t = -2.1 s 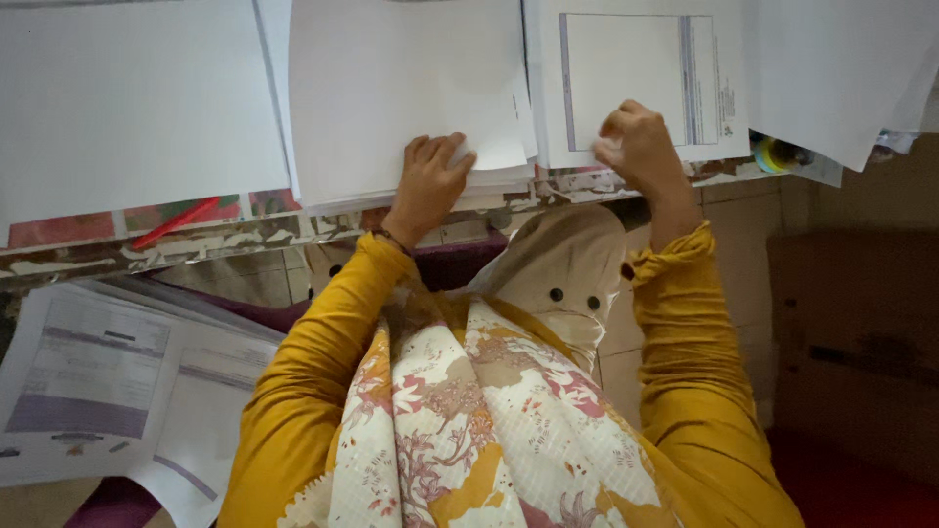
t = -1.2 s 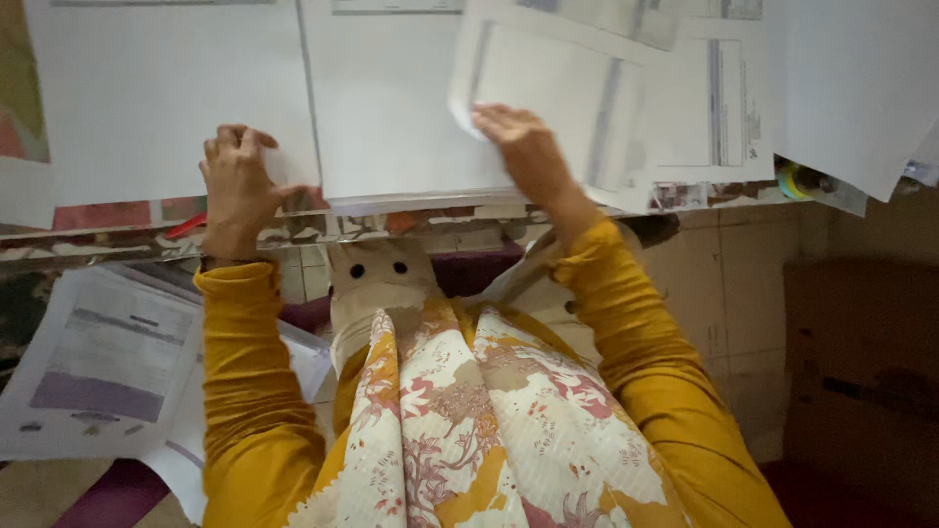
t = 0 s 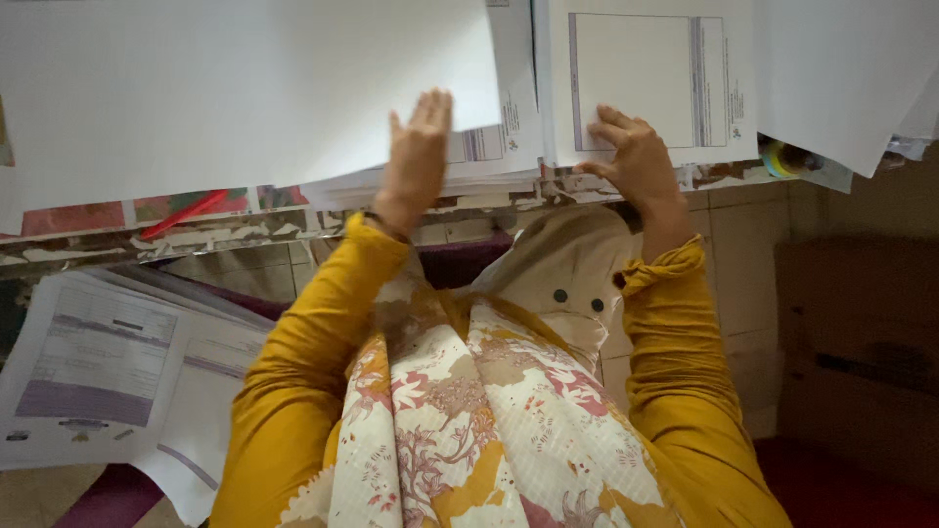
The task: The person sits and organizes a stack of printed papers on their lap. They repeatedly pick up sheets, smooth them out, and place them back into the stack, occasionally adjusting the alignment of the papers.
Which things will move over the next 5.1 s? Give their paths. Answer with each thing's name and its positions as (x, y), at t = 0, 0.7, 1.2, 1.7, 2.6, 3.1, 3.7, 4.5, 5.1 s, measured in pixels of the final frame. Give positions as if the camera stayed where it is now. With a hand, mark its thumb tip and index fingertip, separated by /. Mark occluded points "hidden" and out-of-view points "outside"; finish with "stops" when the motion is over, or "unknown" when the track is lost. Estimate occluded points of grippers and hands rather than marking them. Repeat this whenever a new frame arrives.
purple printed form: (650, 76) (495, 86) (408, 87) (461, 95) hidden hidden hidden hidden hidden
white paper sheet: (125, 103) (125, 103) (137, 95) (299, 81) (413, 92) (413, 92) (413, 92) hidden hidden
purple printed form: hidden (651, 78) (651, 78) (651, 78) (651, 78) (651, 78) (639, 73) (408, 91) (413, 97)
left hand: (417, 132)/(449, 90) (302, 157)/(272, 133) (250, 172)/(237, 149) (360, 108)/(371, 69) (457, 196)/(444, 165) (434, 201)/(421, 168) (284, 187)/(233, 140) (261, 189)/(242, 156) (231, 152)/(222, 151)
right hand: (574, 170)/(588, 129) (433, 134)/(411, 124) (352, 195)/(350, 143) (581, 173)/(582, 128) (620, 135)/(624, 133) (588, 167)/(605, 143) (595, 135)/(577, 110) (355, 158)/(340, 138) (347, 195)/(350, 151)

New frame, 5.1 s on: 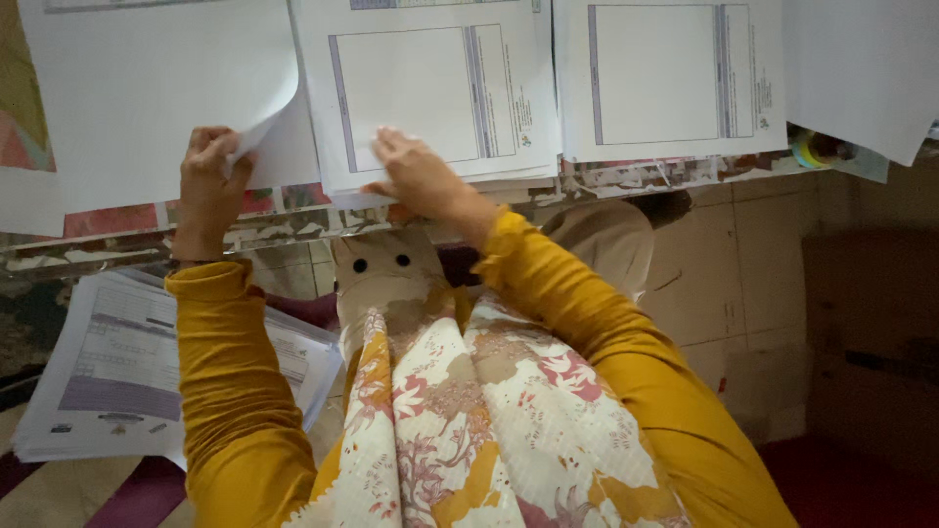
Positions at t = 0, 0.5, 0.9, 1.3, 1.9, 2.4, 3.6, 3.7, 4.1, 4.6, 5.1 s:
white paper sheet: (164, 95) (168, 110) (183, 99) (178, 100) (423, 77) (425, 88) hidden hidden hidden hidden hidden
purple printed form: (675, 76) (675, 76) (675, 76) (675, 76) (681, 67) (635, 62) (426, 97) (426, 97) (426, 97) hidden hidden
white paper sheet: hidden hidden hidden hidden (170, 107) (170, 107) (172, 104) (150, 100) (370, 84) (430, 95) hidden
purple printed form: hidden hidden hidden hidden hidden (671, 71) (671, 71) (671, 71) (673, 72) (626, 69) (436, 89)
left hand: (252, 150)/(243, 149) (238, 134)/(238, 144) (276, 186)/(256, 167) (255, 181)/(246, 136) (455, 138)/(477, 94) (491, 164)/(486, 120) (240, 162)/(253, 133) (226, 139)/(226, 102) (416, 130)/(448, 88) (525, 172)/(498, 136) (293, 197)/(267, 168)
right hand: (365, 191)/(369, 147) (609, 93)/(607, 85) (607, 163)/(621, 116) (607, 166)/(619, 129) (620, 149)/(616, 134) (582, 106)/(557, 93) (598, 170)/(615, 117) (597, 169)/(611, 124) (609, 150)/(609, 127) (570, 102)/(546, 87) (386, 161)/(374, 141)

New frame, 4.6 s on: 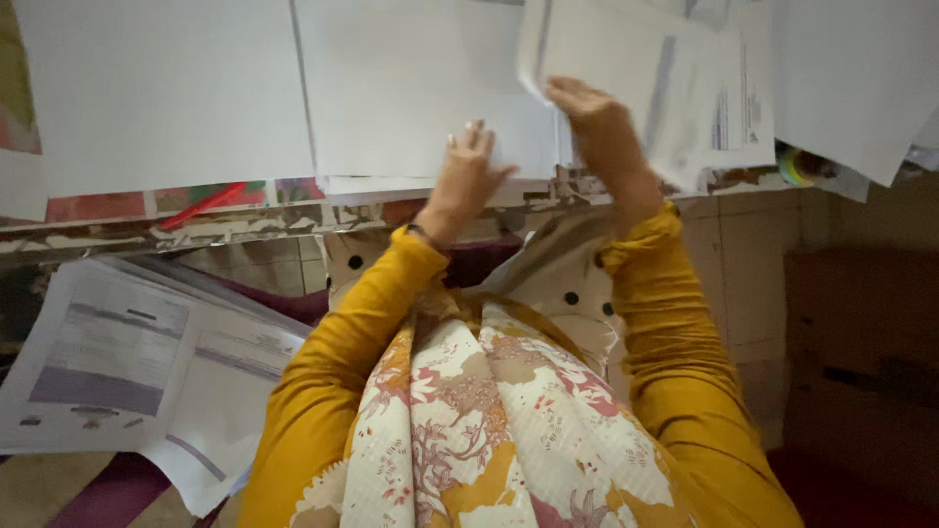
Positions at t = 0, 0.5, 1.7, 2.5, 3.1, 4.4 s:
purple printed form: (624, 73) (433, 82) (431, 90) hidden hidden hidden
white paper sheet: (169, 91) (160, 87) (207, 76) (408, 79) hidden hidden
purple printed form: (737, 95) (737, 95) (737, 95) (628, 77) (430, 89) hidden
white paper sheet: hidden hidden (149, 105) (149, 105) (151, 85) (410, 85)
purple printed form: hidden hidden hidden (712, 92) (712, 92) (618, 83)
left hand: (518, 170)/(492, 133) (280, 185)/(254, 154) (261, 105)/(276, 69) (512, 170)/(494, 120) (278, 178)/(261, 154) (455, 157)/(453, 141)
right hand: (567, 102)/(545, 87) (378, 153)/(366, 131) (595, 174)/(603, 135) (538, 105)/(515, 91) (378, 162)/(364, 137) (549, 122)/(525, 108)

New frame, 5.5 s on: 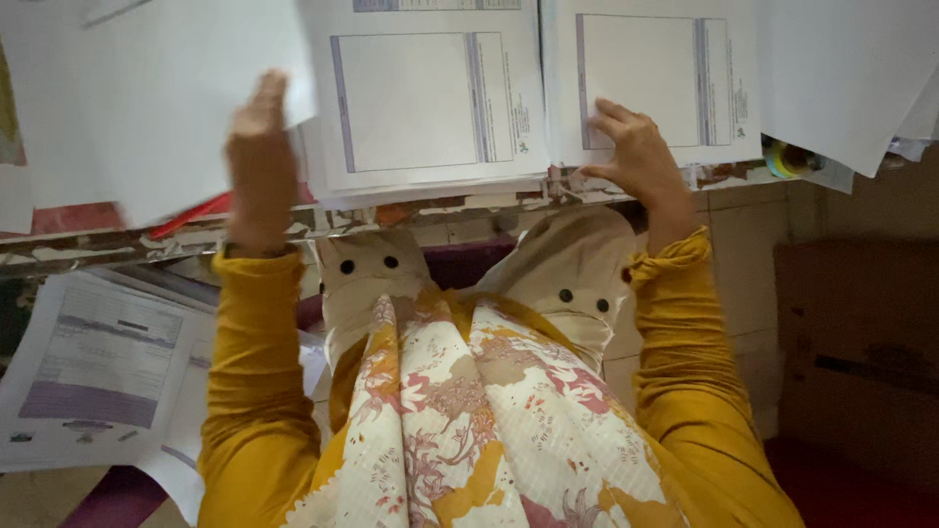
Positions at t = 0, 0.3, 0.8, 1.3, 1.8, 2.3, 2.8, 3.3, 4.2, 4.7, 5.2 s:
white paper sheet: (191, 91) (367, 82) (408, 86) hidden hidden hidden hidden hidden hidden hidden hidden
purple printed form: (656, 81) (661, 77) (631, 74) (441, 81) (424, 96) (424, 96) hidden hidden hidden hidden hidden
white paper sheet: (59, 125) (59, 125) (59, 125) (128, 109) (130, 96) (406, 83) (422, 92) (422, 92) hidden hidden hidden
purple printed form: hidden hidden hidden (658, 80) (658, 80) (658, 80) (660, 80) (507, 83) (491, 113) hidden hidden
white paper sheet: hidden hidden hidden hidden hidden (155, 99) (155, 99) (153, 106) (352, 88) (425, 87) (413, 91)
left hand: (273, 107)/(275, 73) (436, 133)/(461, 88) (509, 174)/(482, 126) (272, 193)/(252, 164) (216, 137)/(219, 103) (452, 142)/(476, 102) (400, 140)/(389, 121) (283, 190)/(258, 161) (408, 125)/(437, 86) (539, 169)/(536, 125) (518, 161)/(526, 158)
right hand: (581, 177)/(586, 119) (594, 165)/(587, 126) (573, 129)/(551, 112) (378, 148)/(358, 142) (461, 159)/(464, 113) (582, 174)/(592, 125) (585, 167)/(575, 129) (440, 141)/(415, 132) (522, 144)/(506, 109) (596, 171)/(613, 142) (615, 148)/(611, 142)

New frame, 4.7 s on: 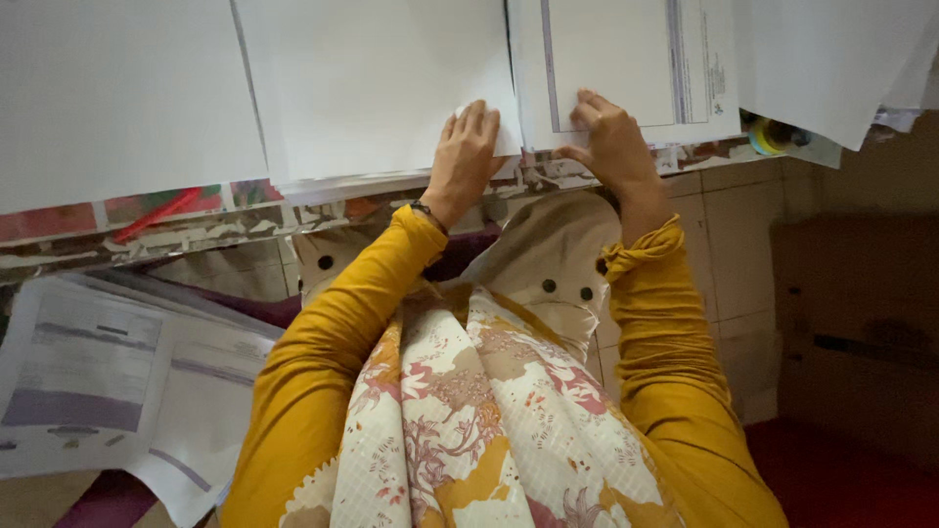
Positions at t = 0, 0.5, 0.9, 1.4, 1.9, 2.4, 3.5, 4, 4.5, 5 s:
purple printed form: (631, 66) (625, 62) (552, 65) (381, 72) (383, 85) (383, 85) hidden hidden hidden hidden
white paper sheet: (125, 95) (125, 95) (125, 95) (125, 95) (95, 100) (260, 71) (270, 98) hidden hidden hidden
purple printed form: hidden hidden (614, 56) (614, 56) (614, 56) (614, 56) (407, 83) (370, 90) (370, 90) hidden
white paper sheet: hidden hidden hidden hidden hidden (56, 109) (56, 109) (74, 83) (343, 79) (374, 90)
purple printed form: hidden hidden hidden hidden hidden hidden (606, 57) (606, 57) (620, 63) (588, 58)
left hand: (503, 158)/(495, 113) (479, 151)/(487, 148) (423, 145)/(408, 130) (218, 199)/(186, 169) (185, 173)/(168, 155) (306, 92)/(306, 56) (232, 197)/(196, 164) (156, 157)/(166, 115) (408, 141)/(430, 98) (445, 159)/(425, 121)
right hand: (559, 157)/(573, 126) (575, 132)/(571, 125) (490, 99)/(473, 90) (331, 136)/(313, 131) (336, 166)/(331, 135) (552, 159)/(559, 108) (348, 149)/(322, 133) (429, 151)/(427, 106) (549, 154)/(555, 122) (525, 114)/(509, 99)

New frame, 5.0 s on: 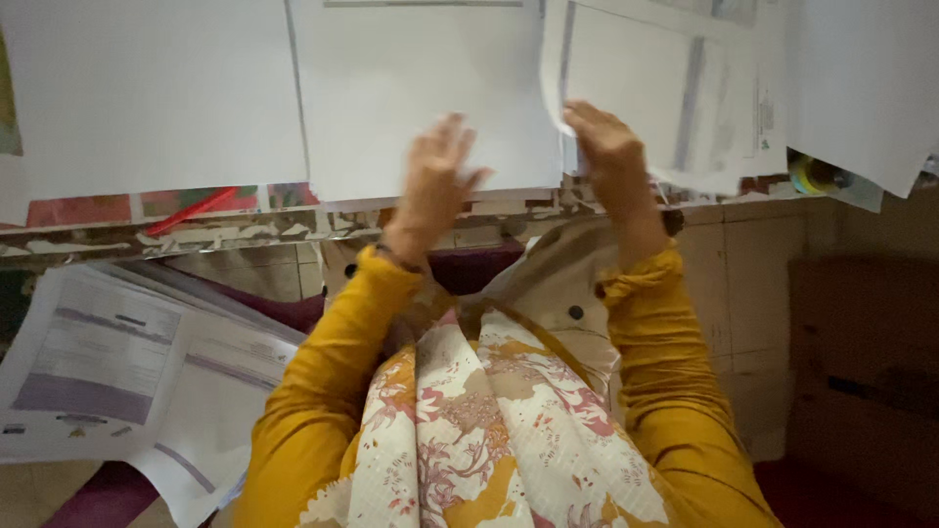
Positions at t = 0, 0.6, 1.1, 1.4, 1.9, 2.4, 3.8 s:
purple printed form: (653, 81) (405, 80) (425, 96) stops
white paper sheet: (154, 95) (154, 95) (154, 95) (154, 95) (154, 95) (154, 95) (156, 117)
left hand: (490, 170)/(473, 131) (305, 134)/(307, 112) (343, 131)/(334, 110) (337, 132)/(338, 121) (361, 130)/(352, 132) (352, 136)/(346, 138) (268, 186)/(242, 164)
right hand: (578, 132)/(562, 115) (359, 166)/(356, 150) (375, 164)/(370, 158) (363, 179)/(365, 162) (354, 153)/(370, 155) (351, 166)/(370, 159) (380, 163)/(383, 161)

